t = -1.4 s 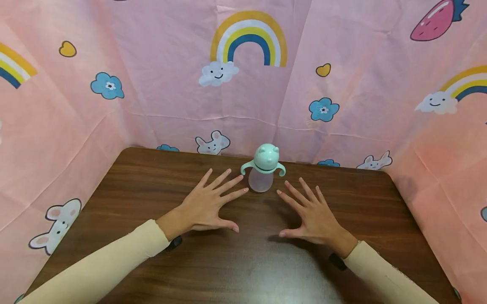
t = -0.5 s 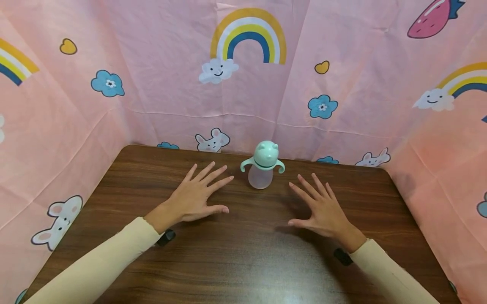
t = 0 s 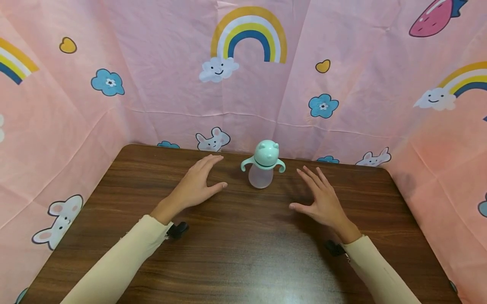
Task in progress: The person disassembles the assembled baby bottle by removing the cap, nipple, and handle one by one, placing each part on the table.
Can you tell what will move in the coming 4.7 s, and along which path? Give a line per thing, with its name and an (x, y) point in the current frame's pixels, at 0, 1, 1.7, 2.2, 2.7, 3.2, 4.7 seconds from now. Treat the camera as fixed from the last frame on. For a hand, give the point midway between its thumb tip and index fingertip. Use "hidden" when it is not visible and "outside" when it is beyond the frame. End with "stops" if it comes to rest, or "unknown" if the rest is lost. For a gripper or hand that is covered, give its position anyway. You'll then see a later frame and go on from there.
left hand: (217, 171) (245, 161) (251, 161) (255, 158) stops
right hand: (285, 187) (267, 159) (264, 159) (262, 152) (259, 153) stops

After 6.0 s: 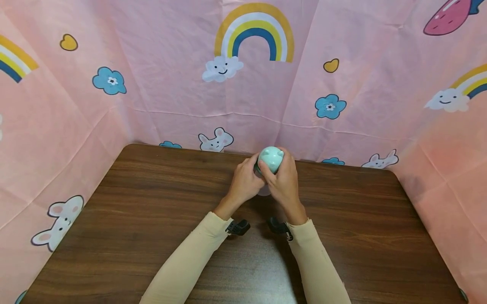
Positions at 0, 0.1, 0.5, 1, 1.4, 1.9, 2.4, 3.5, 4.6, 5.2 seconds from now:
mint green bottle cap: (271, 159) (271, 159) (271, 159) (270, 159) (271, 159) (272, 159) (272, 159) (273, 159) (275, 157) (291, 152)
nipple with teal collar: hidden hidden hidden hidden hidden hidden (260, 170) (261, 172) (263, 170) (271, 165)
right hand: (260, 155) (261, 155) (261, 155) (261, 154) (260, 154) (260, 156) (258, 154) (262, 152) (268, 159) (283, 154)

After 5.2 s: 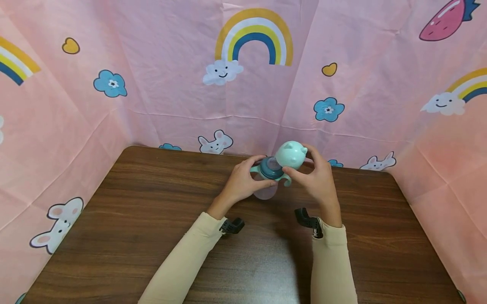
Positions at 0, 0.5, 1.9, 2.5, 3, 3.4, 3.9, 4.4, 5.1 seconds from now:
mint green bottle cap: (291, 155) (306, 157) (316, 182) stops
right hand: (283, 156) (298, 158) (309, 182) (309, 185) (309, 185) (307, 164) (269, 163) (261, 168) (262, 167)

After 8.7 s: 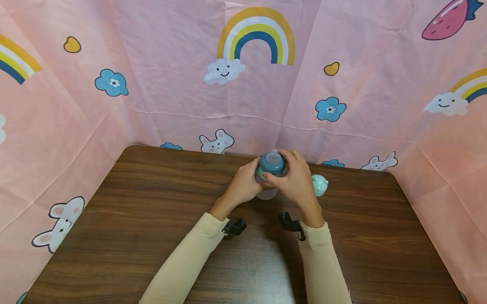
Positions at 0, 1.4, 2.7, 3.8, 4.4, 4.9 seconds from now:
nipple with teal collar: (273, 161) (301, 162) (291, 176) (286, 182) stops
right hand: (262, 162) (290, 161) (280, 177) (284, 175) (277, 176) (276, 177)

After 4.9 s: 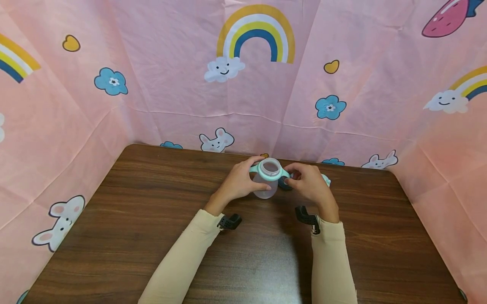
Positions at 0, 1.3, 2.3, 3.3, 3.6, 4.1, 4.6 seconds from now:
mint green handle ring: (270, 171) (271, 168) (271, 168) (270, 166) (272, 165) (281, 159) (299, 154)
right hand: (276, 176) (277, 174) (277, 174) (278, 174) (280, 174) (288, 170) (303, 167)

